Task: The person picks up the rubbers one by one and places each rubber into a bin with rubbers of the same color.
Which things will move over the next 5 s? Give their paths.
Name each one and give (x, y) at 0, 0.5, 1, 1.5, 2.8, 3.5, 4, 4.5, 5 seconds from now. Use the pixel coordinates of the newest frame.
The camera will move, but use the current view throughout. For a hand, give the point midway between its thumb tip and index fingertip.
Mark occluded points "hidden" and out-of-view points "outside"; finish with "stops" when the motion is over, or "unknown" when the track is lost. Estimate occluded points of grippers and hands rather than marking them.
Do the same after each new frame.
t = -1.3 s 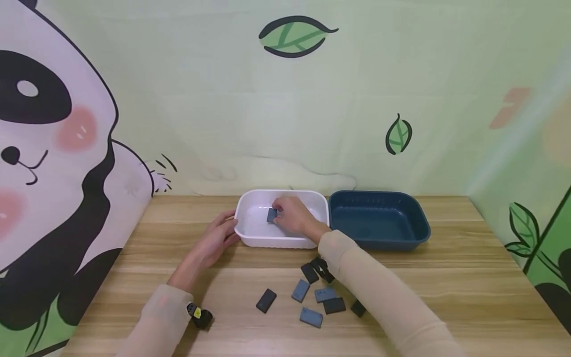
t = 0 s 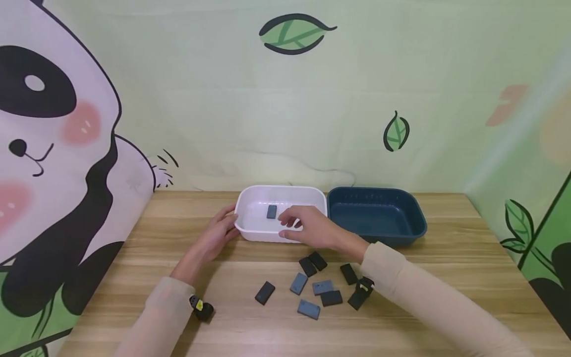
gray-blue rubber: (298, 284) (298, 284) (300, 285) (301, 285) (286, 221) (288, 205) (288, 213) stops
right hand: (276, 225) (290, 267) (290, 277) (294, 278) (283, 218) (284, 203) (283, 209) stops

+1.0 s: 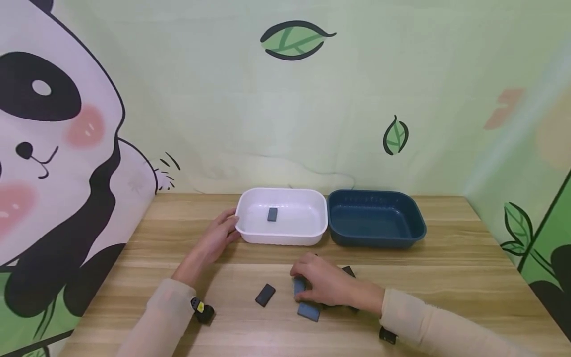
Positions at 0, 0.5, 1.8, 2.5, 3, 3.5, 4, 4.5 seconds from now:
gray-blue rubber: (300, 287) (301, 287) (287, 223) (289, 208) (288, 216) stops
right hand: (290, 279) (295, 280) (283, 220) (285, 205) (284, 212) (283, 212) (280, 212) (296, 236)

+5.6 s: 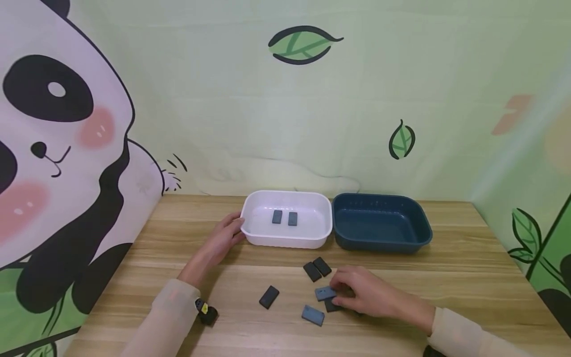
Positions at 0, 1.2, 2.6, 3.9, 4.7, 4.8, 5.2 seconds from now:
gray-blue rubber: (326, 293) (312, 296) (281, 226) (274, 230) stops
right hand: (324, 286) (305, 287) (280, 223) (273, 226) (278, 229) (280, 235) (293, 275)

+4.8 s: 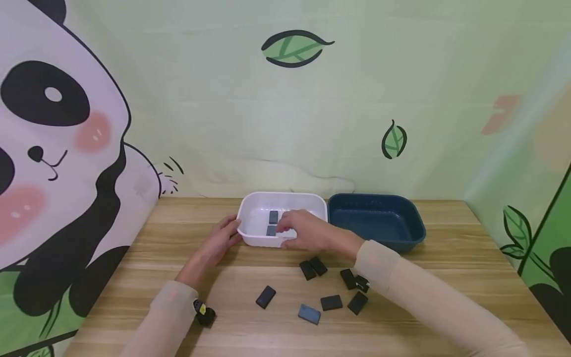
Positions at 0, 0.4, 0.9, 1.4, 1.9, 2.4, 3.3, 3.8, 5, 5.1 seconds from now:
gray-blue rubber: (309, 314) (309, 314) (308, 315) (308, 318) (306, 319) (302, 313) (291, 235) (290, 227) (288, 233) (288, 233)
right hand: (276, 236) (290, 275) (302, 307) (303, 308) (301, 308) (297, 302) (290, 231) (288, 222) (287, 227) (287, 227)

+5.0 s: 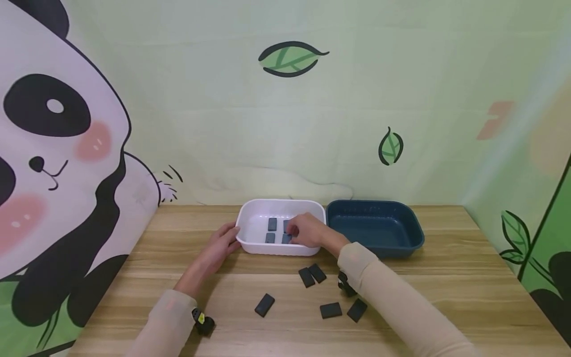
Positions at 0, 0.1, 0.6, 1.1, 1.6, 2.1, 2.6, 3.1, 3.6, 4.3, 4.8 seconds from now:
left hand: (240, 221) (240, 221) (240, 221) (240, 221) (239, 218) (266, 206) (286, 250) (272, 288) (271, 300) (268, 298) (273, 296)
right hand: (286, 233) (285, 233) (286, 234) (284, 233) (291, 225) (316, 213) (363, 205) (399, 203) (400, 210) stops

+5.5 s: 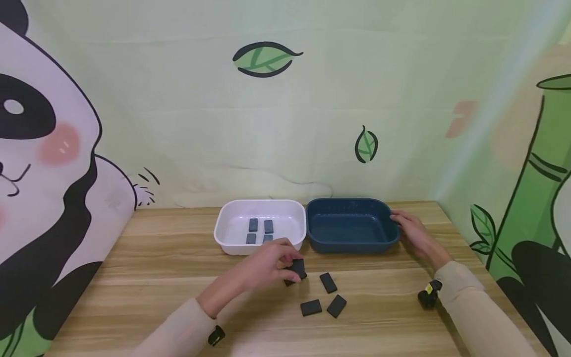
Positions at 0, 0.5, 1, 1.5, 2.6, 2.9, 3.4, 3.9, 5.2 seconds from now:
black rubber: (298, 268) (319, 231) (321, 217) (321, 216) (330, 218) (331, 219) stops
left hand: (298, 261) (318, 227) (326, 212) (325, 210) (330, 213) (329, 216) (327, 218) (326, 219) (316, 224)

